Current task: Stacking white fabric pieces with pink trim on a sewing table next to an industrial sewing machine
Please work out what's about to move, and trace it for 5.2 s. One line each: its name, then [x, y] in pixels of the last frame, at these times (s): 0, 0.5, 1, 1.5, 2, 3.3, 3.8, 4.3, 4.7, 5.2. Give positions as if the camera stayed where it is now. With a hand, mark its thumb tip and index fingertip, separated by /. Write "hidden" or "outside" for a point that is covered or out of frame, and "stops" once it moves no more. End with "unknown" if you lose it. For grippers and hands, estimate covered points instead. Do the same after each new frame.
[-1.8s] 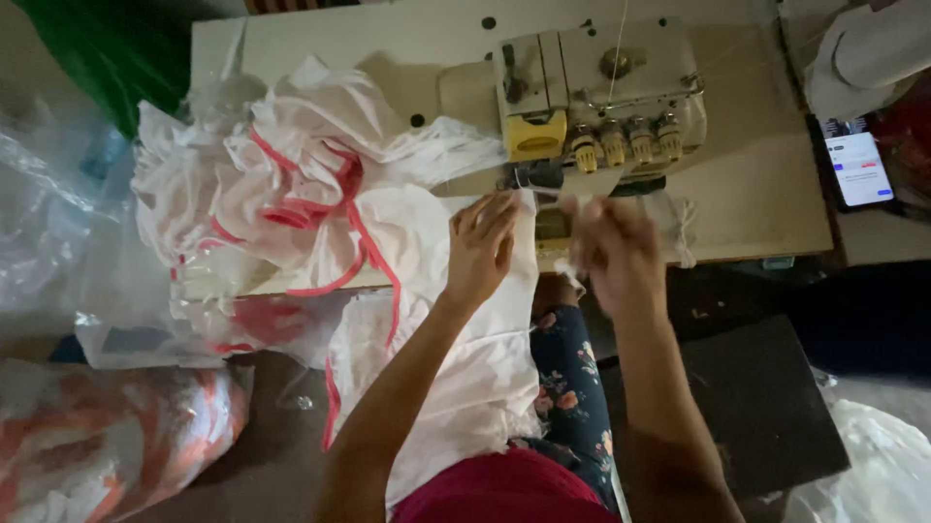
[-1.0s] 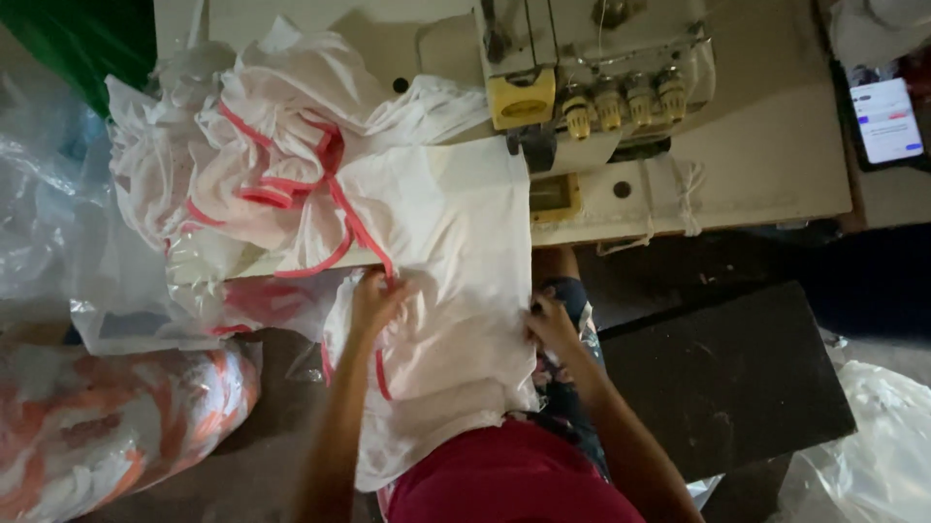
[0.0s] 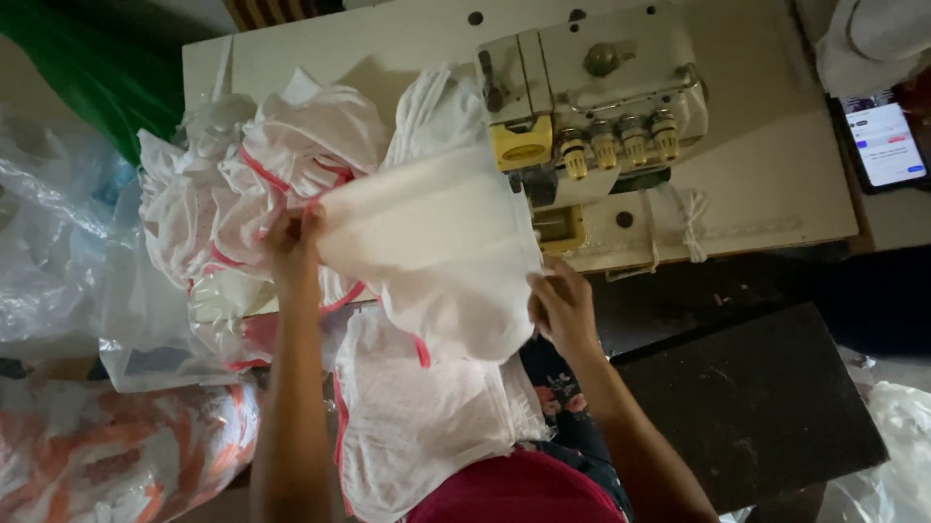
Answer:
white fabric piece with pink trim: [436, 240] [447, 226] [459, 266] [456, 225] [447, 232] [382, 149] [382, 172] stops
white fabric piece with pink trim: [422, 421] [422, 421] [422, 421] [422, 421] [422, 421] [422, 421] [418, 401] [322, 385] [402, 389] [427, 371]
white elastic strip: [529, 240] [536, 232] [540, 231] [540, 293] [531, 271] [537, 263] [546, 266] [538, 243] [538, 243] [528, 262]
left hand: [317, 209]/[318, 219] [439, 307]/[428, 314] [415, 329]/[409, 335] [398, 306]/[391, 311] [397, 335]/[392, 354] [396, 206]/[393, 197] [445, 310]/[447, 304] [259, 221]/[274, 204] [492, 199]/[491, 186] [510, 229]/[515, 210]
right hand: [530, 277]/[527, 269] [559, 261]/[547, 256] [518, 255]/[536, 252] [543, 356]/[540, 370] [540, 334]/[536, 337] [563, 341]/[565, 341] [604, 356]/[611, 349] [459, 442]/[496, 430] [537, 304]/[558, 283] [536, 327]/[528, 326]

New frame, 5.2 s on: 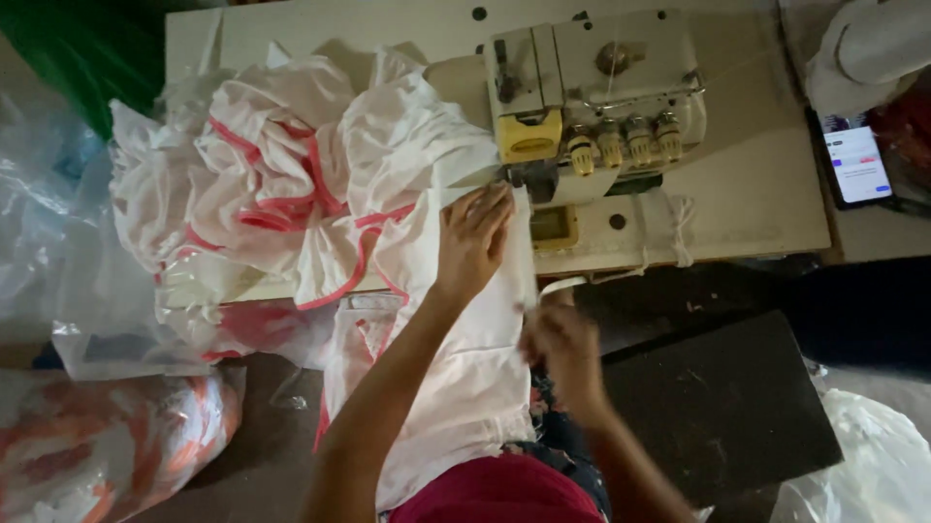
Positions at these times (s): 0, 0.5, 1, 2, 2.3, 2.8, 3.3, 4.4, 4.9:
white fabric piece with pink trim: [458, 341] [461, 306] [457, 281] [443, 220] [447, 234] [451, 219] [447, 242] [444, 146] [366, 137]
white fabric piece with pink trim: hidden hidden hidden [443, 397] [443, 397] [443, 397] [443, 397] [443, 397] [421, 395]
white elastic strip: [525, 254] [524, 287] [539, 284] [541, 235] [543, 237] [537, 298] [540, 276] [535, 250] [523, 240]
left hand: [508, 220]/[514, 201] [440, 334]/[410, 305] [357, 338]/[349, 351] [424, 302]/[409, 299] [412, 315]/[391, 337] [404, 304]/[392, 304] [367, 319]/[366, 325] [410, 148]/[396, 143] [434, 314]/[431, 321]
right hand: [530, 320]/[521, 319] [520, 369]/[517, 354] [552, 387]/[539, 401] [541, 276]/[547, 274] [535, 269]/[544, 281] [535, 374]/[528, 374] [537, 357]/[531, 371] [552, 334]/[552, 338] [608, 391]/[604, 367]

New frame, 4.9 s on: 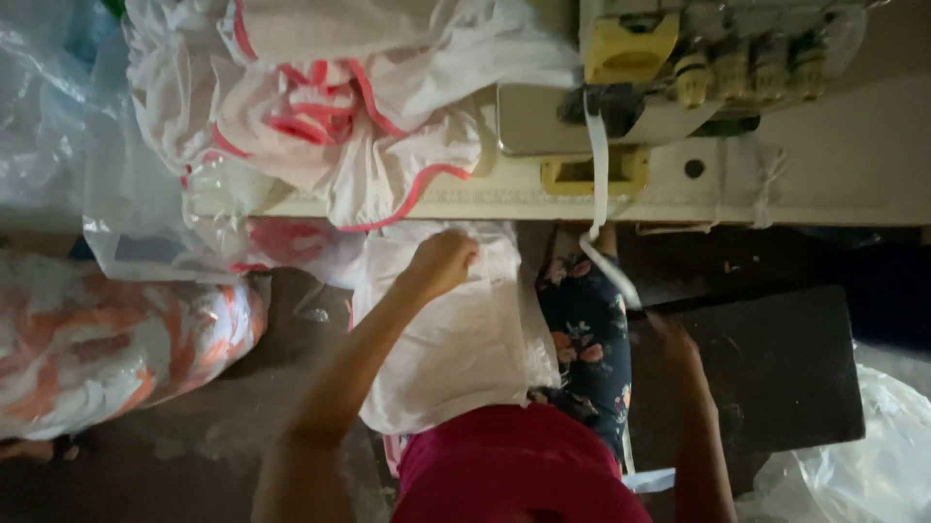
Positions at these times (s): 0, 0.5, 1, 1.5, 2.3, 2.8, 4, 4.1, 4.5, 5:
white fabric piece with pink trim: [451, 334] [416, 308] [510, 287] [507, 282] [507, 231] [525, 187] [505, 156] [495, 140] [489, 147] [508, 209]
white elastic strip: [599, 196] [599, 196] [623, 186] [612, 219] [606, 247] [629, 206] [615, 190] [632, 189] [577, 241] [594, 239]
left hand: [468, 250]/[464, 258] [384, 207]/[383, 181] [562, 128]/[562, 121] [575, 152]/[584, 126] [417, 288]/[398, 304] [373, 186]/[365, 193] [443, 241]/[431, 247] [443, 237]/[430, 242] [438, 238]/[425, 238] [422, 277]/[412, 297]
right hand: [639, 349]/[639, 324] [462, 379]/[472, 351] [591, 234]/[608, 205] [580, 294]/[563, 297] [580, 359]/[579, 369] [599, 273]/[586, 274] [606, 192]/[609, 214] [624, 153]/[619, 200] [566, 317]/[563, 319] [580, 330]/[580, 354]

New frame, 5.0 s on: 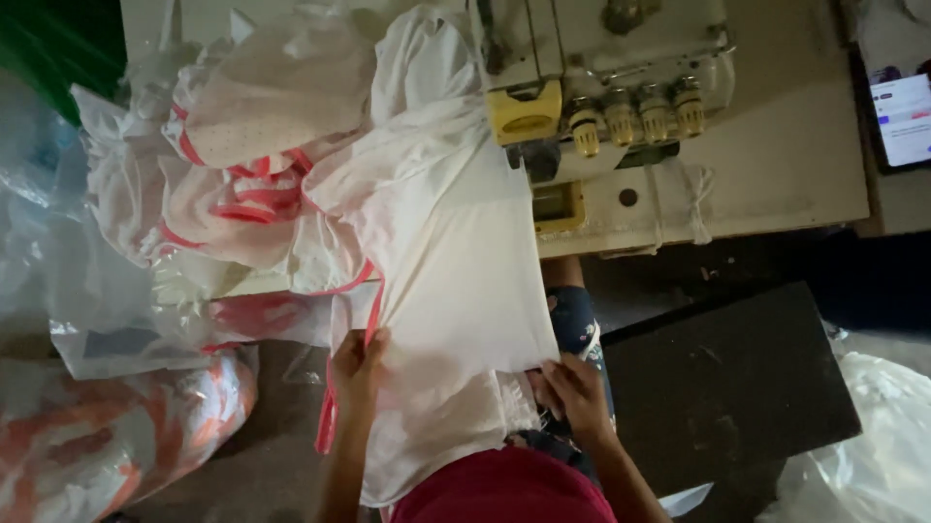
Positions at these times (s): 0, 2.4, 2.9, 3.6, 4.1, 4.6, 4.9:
white fabric piece with pink trim: [444, 254] [391, 110] stops
white fabric piece with pink trim: [436, 436] [436, 436] [436, 436] [316, 399] [397, 404] [404, 344] [409, 377]
white elastic strip: [538, 269] [584, 198] [584, 198] [533, 247] [533, 225] [533, 225] [524, 209]
bunch of white fabric with pink trim: [204, 196] [188, 198] [159, 220] [149, 145] stops
left hand: [380, 329]/[374, 350] [126, 207]/[84, 210] [59, 250]/[24, 275] [392, 304]/[410, 302] [446, 288]/[449, 285] [464, 151]/[470, 158] [487, 207]/[495, 183]

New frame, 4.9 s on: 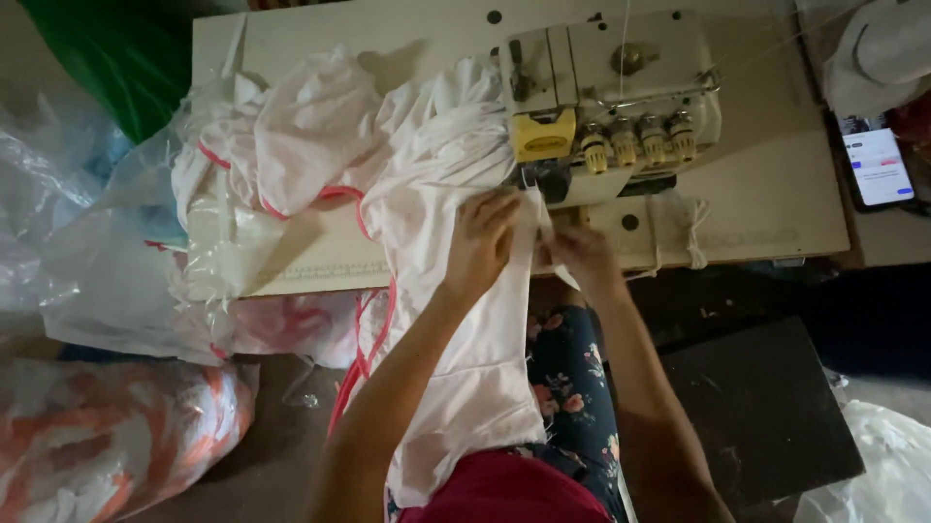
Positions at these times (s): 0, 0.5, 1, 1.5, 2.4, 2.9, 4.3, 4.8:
white fabric piece with pink trim: [444, 116] [444, 116] [444, 116] [444, 116] [426, 119] [369, 106] stops
white fabric piece with pink trim: [458, 334] [464, 327] [465, 310] [465, 264] [469, 241] [461, 232] [466, 245] [443, 177]
white elastic strip: [545, 225] [536, 281] [539, 287] [547, 277] [537, 255] [539, 238] [544, 278] [532, 221]
left hand: [512, 222]/[521, 201] [518, 221]/[520, 195] [393, 333]/[377, 353] [346, 281]/[339, 292] [455, 139]/[415, 136] [447, 297]/[464, 313] [360, 307]/[360, 322] [336, 197]/[331, 207]
right hand: [536, 233]/[537, 226] [538, 359]/[525, 364] [533, 397]/[534, 413] [552, 358]/[541, 360] [533, 313]/[532, 307] [527, 277]/[529, 276] [547, 352]/[540, 358] [535, 251]/[531, 245]

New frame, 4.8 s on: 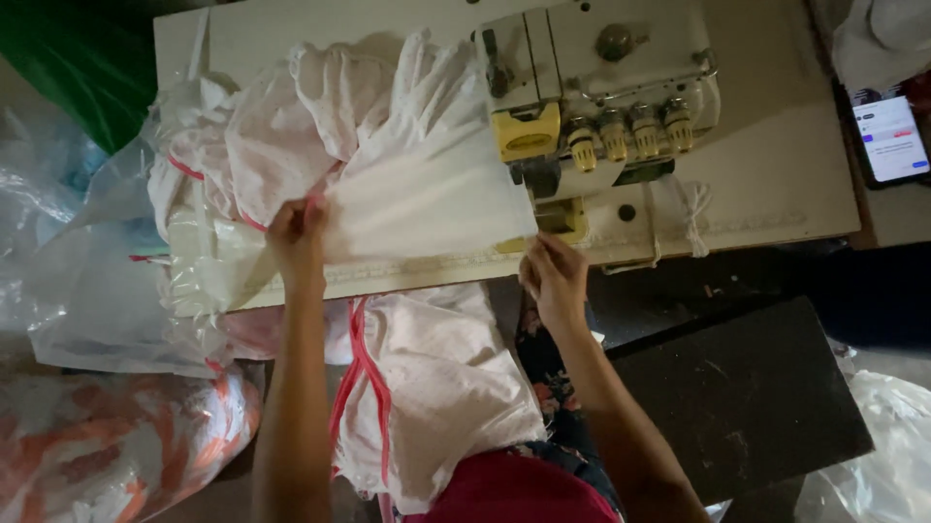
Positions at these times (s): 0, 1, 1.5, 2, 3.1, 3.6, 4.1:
white fabric piece with pink trim: [422, 189] [382, 145] stops
white fabric piece with pink trim: [433, 385] [446, 394] [454, 390] [425, 322] [464, 308] [461, 306] [460, 274]
white elastic strip: [527, 215] [548, 237] [548, 237] [548, 237] [536, 289] [533, 294] [536, 262]
left hand: [321, 201]/[316, 212] [489, 327]/[472, 316] [474, 306]/[473, 310] [390, 198]/[391, 179] [441, 247]/[431, 246] [394, 353]/[378, 366] [335, 298]/[328, 306]
right hand: [531, 248]/[526, 241] [603, 365]/[615, 345] [514, 334]/[537, 288] [501, 437]/[506, 426] [547, 392]/[531, 382] [534, 393]/[538, 408] [538, 332]/[531, 317]

